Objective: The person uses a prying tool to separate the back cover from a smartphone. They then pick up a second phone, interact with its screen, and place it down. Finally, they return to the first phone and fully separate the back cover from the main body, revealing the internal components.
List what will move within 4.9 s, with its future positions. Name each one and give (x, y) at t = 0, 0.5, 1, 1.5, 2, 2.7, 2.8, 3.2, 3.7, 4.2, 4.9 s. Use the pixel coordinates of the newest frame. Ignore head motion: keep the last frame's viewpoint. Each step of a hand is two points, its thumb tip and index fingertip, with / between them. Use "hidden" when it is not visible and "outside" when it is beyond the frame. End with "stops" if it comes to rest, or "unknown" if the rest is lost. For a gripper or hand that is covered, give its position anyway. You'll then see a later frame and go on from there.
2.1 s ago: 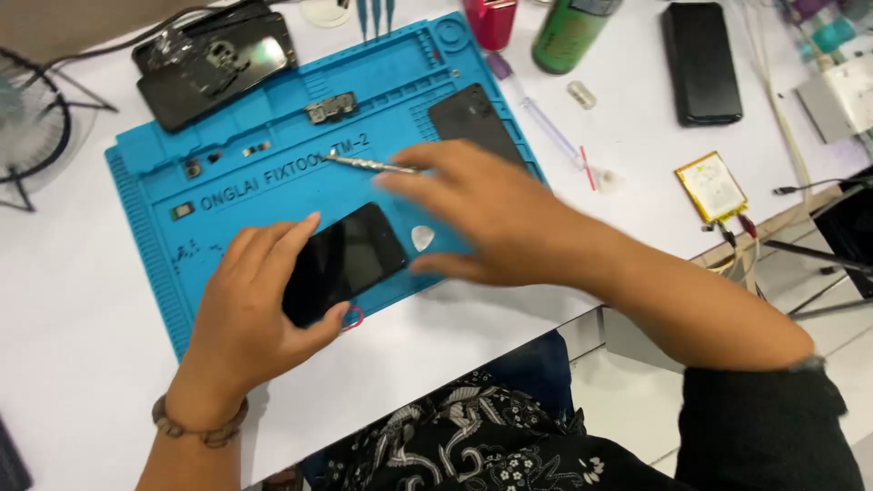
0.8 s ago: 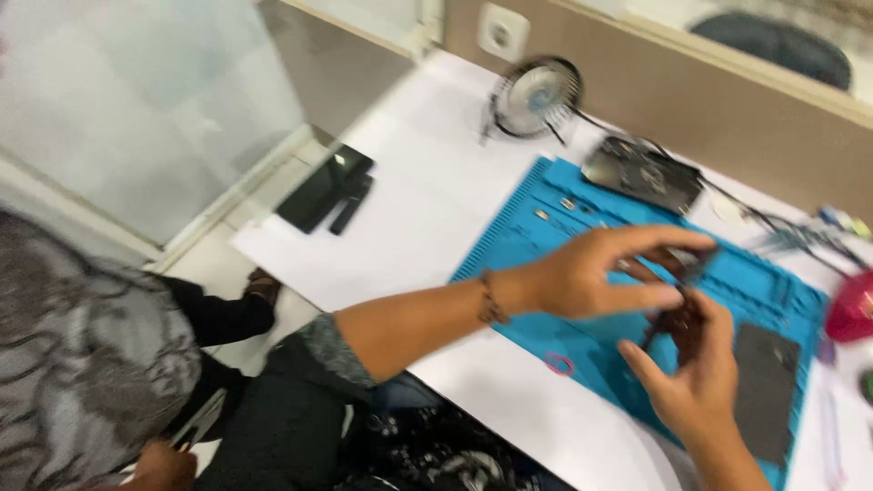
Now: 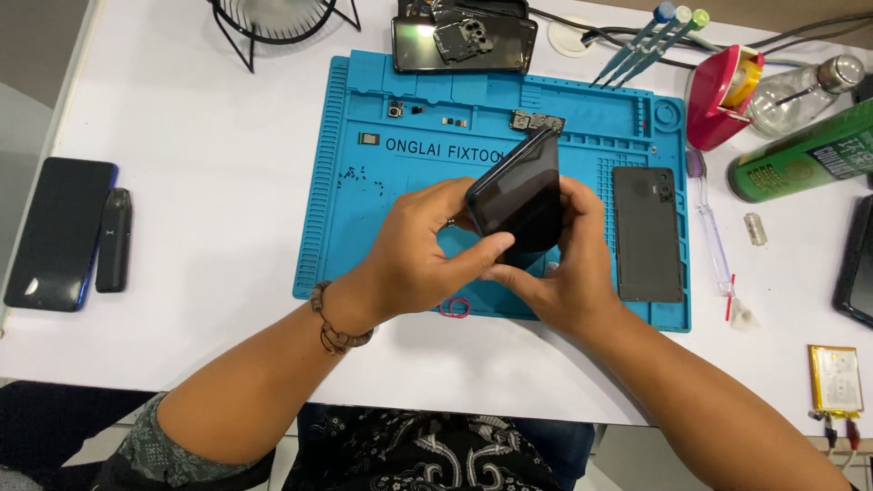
black smartphone with dark blue frame: (518, 195) (499, 178) (523, 187) (503, 180) (468, 189) (482, 216) (481, 221) (493, 232) (492, 239) (484, 250) (462, 253)
small white plastic prying pick: (549, 279) (549, 279) (549, 279) (549, 279) (549, 279) (551, 258) (551, 254) (553, 234) (554, 237) hidden hidden
left hand: (503, 236)/(512, 204) (481, 197)/(483, 169) (500, 227)/(512, 194) (492, 213)/(494, 166) (449, 189)/(460, 154) (464, 219)/(484, 189) (464, 221)/(486, 192) (480, 239)/(506, 222) (483, 246)/(516, 224) (513, 259)/(514, 250) (502, 256)/(513, 238)
right hand: (489, 266)/(555, 174) (490, 271)/(538, 168) (507, 247)/(555, 171) (498, 261)/(531, 164) (552, 279)/(566, 247) (546, 277)/(570, 277) (552, 245)/(564, 235) (555, 239)/(567, 237) (557, 239)/(563, 233) (557, 257)/(546, 246) (544, 239)/(535, 235)

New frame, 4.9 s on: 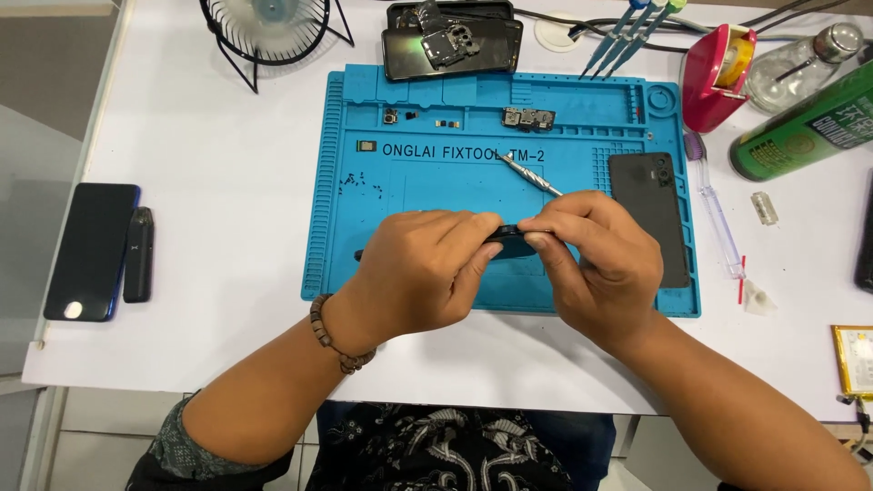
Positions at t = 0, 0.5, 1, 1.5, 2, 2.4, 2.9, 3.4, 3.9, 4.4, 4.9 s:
black smartphone with dark blue frame: (454, 245) (433, 248) (445, 223) (455, 214) (453, 216) (444, 220) (437, 249) (446, 237) (443, 245) (451, 242) (455, 264)
left hand: (493, 245)/(504, 228) (486, 244)/(497, 225) (515, 227)/(498, 213) (497, 203)/(507, 200) (511, 213)/(511, 205) (511, 212)/(504, 211) (511, 238)/(498, 231) (489, 230)/(483, 220) (482, 226)/(489, 221) (480, 227)/(485, 232) (475, 224)/(464, 221)
right hand: (533, 226)/(523, 223) (525, 220)/(514, 223) (537, 188)/(531, 194) (536, 182)/(533, 181) (534, 194)/(530, 196) (526, 203)/(526, 193) (520, 215)/(518, 220) (520, 218)/(514, 217) (519, 220)/(513, 225) (519, 219)/(515, 219) (523, 223)/(515, 218)

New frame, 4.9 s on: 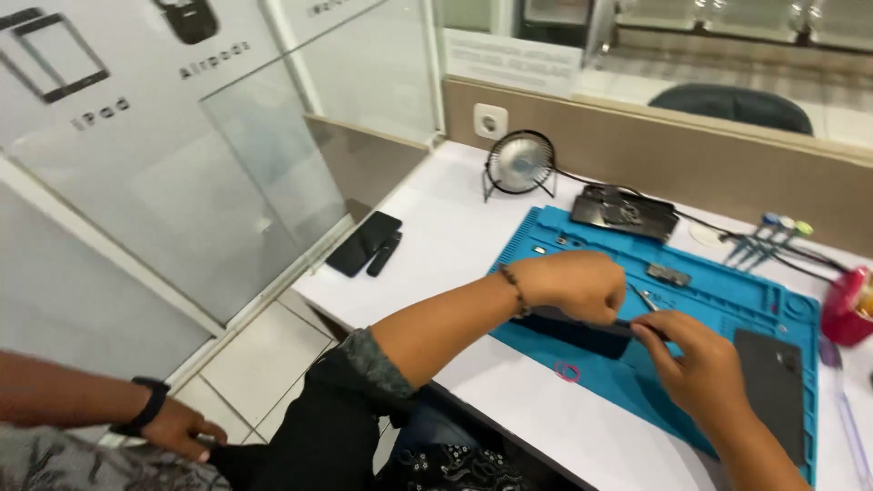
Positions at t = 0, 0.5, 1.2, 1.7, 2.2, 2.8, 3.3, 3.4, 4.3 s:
left hand: (597, 310)/(591, 296) (608, 301)/(605, 287) (609, 301)/(606, 292) (611, 306)/(604, 309) (618, 315)/(601, 317) (619, 318)/(595, 318) (617, 316)/(595, 316) (619, 318)/(597, 316) (622, 319)/(603, 320)

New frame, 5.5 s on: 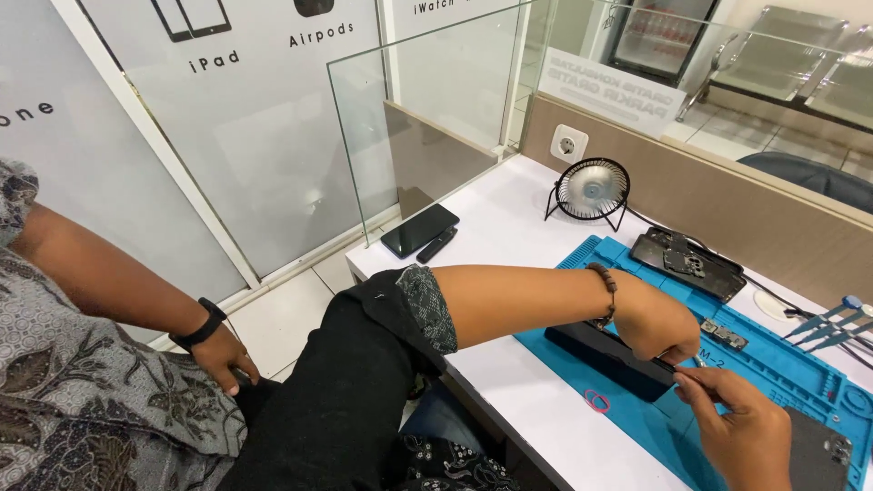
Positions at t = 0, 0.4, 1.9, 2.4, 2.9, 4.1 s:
black smartphone with dark blue frame: (611, 360) (609, 353) hidden hidden (567, 374) (620, 358)
black smartphone in a black case: hidden hidden outside outside outside (768, 303)
small white plastic prying pick: (677, 385) hidden (728, 449) stops
left hand: (647, 339)/(654, 358) (653, 370)/(662, 372) unknown
right hand: (680, 380)/(680, 371) (697, 370)/(696, 370) outside outside outside (747, 362)/(799, 333)

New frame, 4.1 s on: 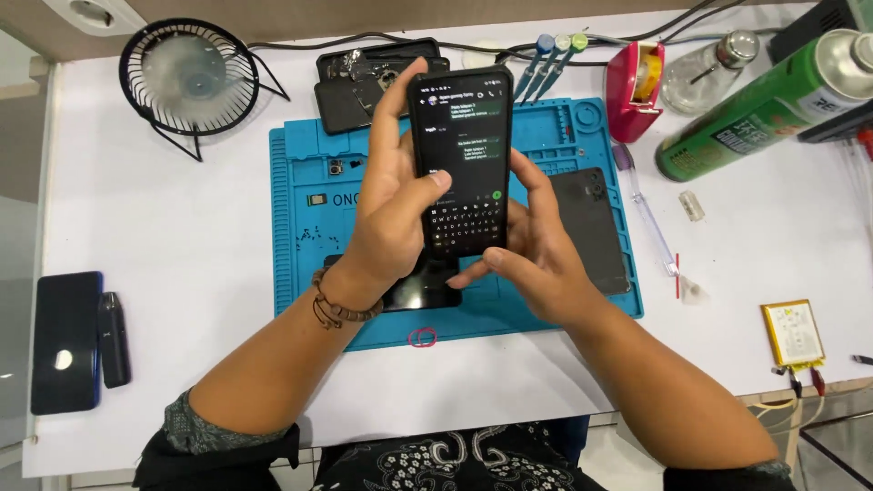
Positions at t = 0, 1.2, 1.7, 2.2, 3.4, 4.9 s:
black smartphone in a black case: (461, 161) (490, 184) (491, 190) (487, 199) (548, 156) (553, 167)
left hand: (449, 167)/(422, 68) (475, 227)/(465, 90) (472, 236)/(460, 93) (474, 233)/(464, 97) (507, 240)/(528, 187) (455, 221)/(471, 223)
right hand: (485, 249)/(506, 150) (509, 187)/(504, 159) (518, 199)/(515, 149) (514, 213)/(516, 159) (534, 217)/(561, 160) (543, 217)/(568, 151)

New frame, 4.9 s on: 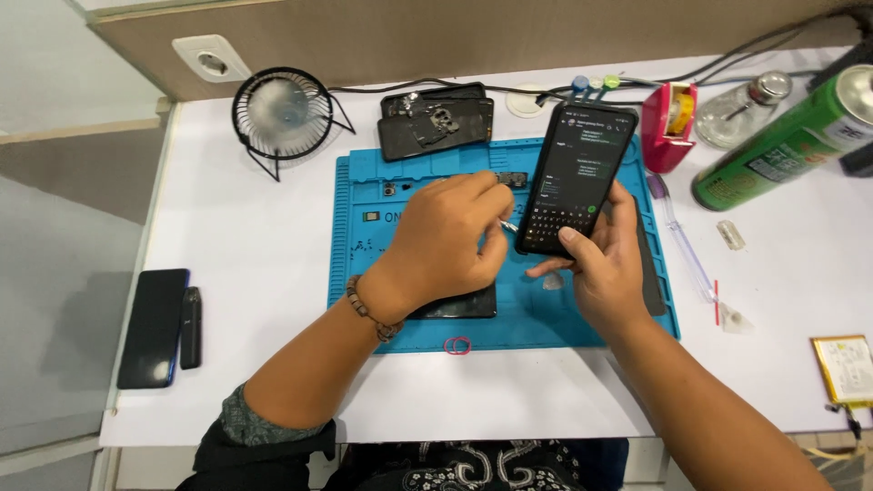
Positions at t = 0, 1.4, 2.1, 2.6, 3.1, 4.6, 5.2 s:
black smartphone with dark blue frame: (436, 297) (443, 285) (440, 281) (448, 266) (455, 272) (435, 294) (425, 292)
black smartphone in a black case: (577, 179) (855, 233) (820, 246) stops
small white plastic prying pick: (552, 282) (552, 282) (552, 282) (549, 280) (545, 276) (492, 300) (474, 299)
left hand: (488, 223)/(502, 225) (454, 322)/(468, 256) (457, 302)/(464, 258) (449, 281)/(449, 258) (452, 288)/(462, 270) (442, 305)/(449, 291) (442, 300)/(447, 293)
right hand: (570, 228)/(594, 170) (818, 267)/outside (659, 305)/(669, 263) (555, 290)/(560, 284) (550, 286)/(562, 273) (497, 294)/(501, 303) (475, 299)/(482, 304)

